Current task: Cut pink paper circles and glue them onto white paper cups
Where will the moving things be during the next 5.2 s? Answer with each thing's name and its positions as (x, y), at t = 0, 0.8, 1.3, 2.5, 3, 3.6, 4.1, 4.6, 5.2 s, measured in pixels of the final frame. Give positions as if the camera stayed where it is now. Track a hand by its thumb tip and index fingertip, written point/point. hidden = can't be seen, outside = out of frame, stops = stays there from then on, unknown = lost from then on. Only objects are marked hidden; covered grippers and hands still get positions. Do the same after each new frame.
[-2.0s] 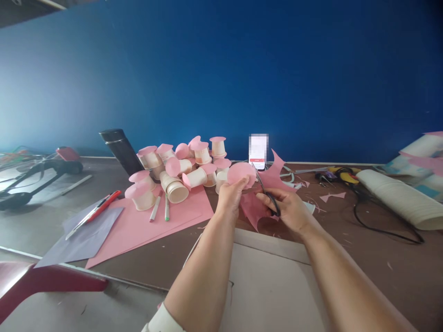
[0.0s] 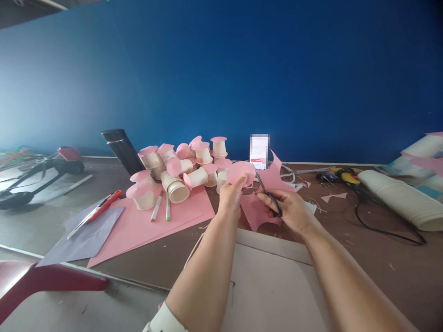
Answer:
jagged pink paper sheet: (267, 188) (267, 188) (268, 189) (262, 208) stops
left hand: (246, 173)/(243, 178) (246, 172)/(244, 179) (246, 172)/(244, 178) (254, 176)/(250, 181) stops

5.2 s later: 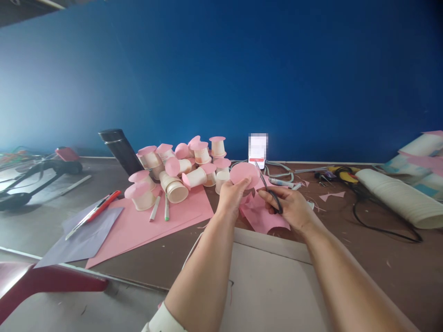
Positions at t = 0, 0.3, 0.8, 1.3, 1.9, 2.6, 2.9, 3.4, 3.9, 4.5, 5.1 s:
black-handled scissors: (269, 193) (270, 193) (269, 193) (268, 193) (264, 192) (261, 193) (260, 193) (258, 196) (259, 194) stops
pink paper circle: (244, 175) (244, 173) (243, 173) (243, 173) (240, 174) (239, 175) (235, 172) (231, 174) (237, 170) stops
left hand: (253, 176)/(249, 180) (249, 175)/(248, 183) (248, 174)/(247, 183) (249, 174)/(247, 181) (245, 172)/(244, 178) (244, 174)/(244, 174) (240, 174)/(238, 172) (234, 175)/(235, 177) (242, 172)/(238, 175) (244, 170)/(240, 173) (245, 171)/(242, 175)
right hand: (259, 191)/(262, 201) (258, 193)/(262, 201) (258, 193)/(263, 202) (258, 192)/(258, 197) (256, 192)/(252, 192) (254, 191)/(252, 202) (254, 193)/(249, 196) (249, 195)/(250, 205) (251, 194)/(246, 195) (253, 191)/(248, 193) (252, 190)/(245, 190)

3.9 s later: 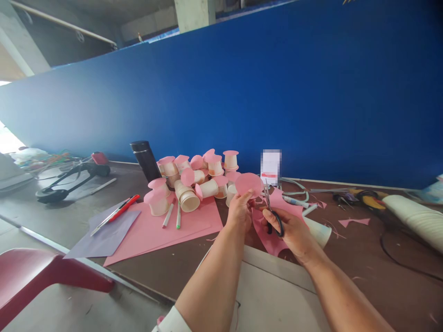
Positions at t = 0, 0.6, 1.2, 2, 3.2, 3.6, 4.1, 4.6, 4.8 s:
black-handled scissors: (271, 212) (271, 210) (269, 210) (273, 208) (289, 202) (284, 205) (278, 209) stops
pink paper circle: (249, 185) (250, 185) (251, 189) (252, 190) (260, 188) (261, 190) (259, 188) stops
jagged pink paper sheet: (275, 222) (274, 224) (276, 223) (273, 227) (275, 226) (278, 231) stops
left hand: (253, 188)/(249, 190) (256, 186)/(252, 189) (257, 188)/(253, 190) (261, 190)/(259, 190) (263, 194)/(260, 194) (267, 191)/(262, 189) (262, 191)/(258, 188) stops
right hand: (262, 211)/(257, 212) (265, 208)/(258, 210) (264, 208)/(256, 206) (268, 208)/(263, 215) (279, 198)/(276, 198) (275, 203)/(271, 203) (270, 206)/(264, 207) stops

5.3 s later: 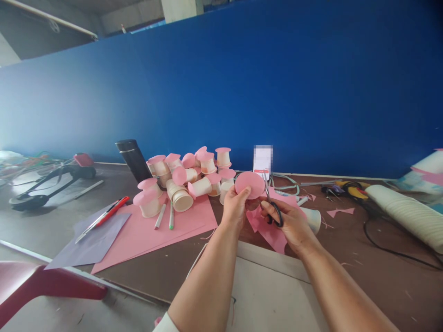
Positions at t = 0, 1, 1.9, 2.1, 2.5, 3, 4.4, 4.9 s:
left hand: (253, 184)/(248, 183) (246, 187)/(244, 187) (248, 189)/(253, 196) (251, 188)/(253, 195) (251, 189)/(248, 192) stops
right hand: (262, 201)/(258, 200) (257, 203)/(254, 205) (252, 206)/(251, 207) (255, 204)/(252, 206) stops

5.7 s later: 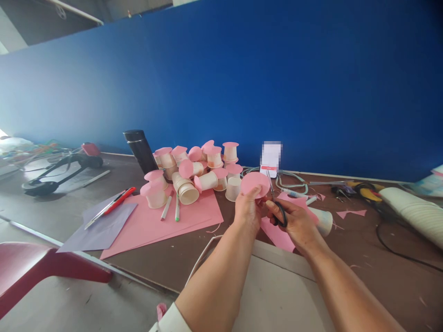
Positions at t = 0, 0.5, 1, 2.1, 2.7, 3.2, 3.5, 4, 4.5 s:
left hand: (261, 184)/(256, 185) (263, 184)/(255, 182) (260, 183)/(252, 181) stops

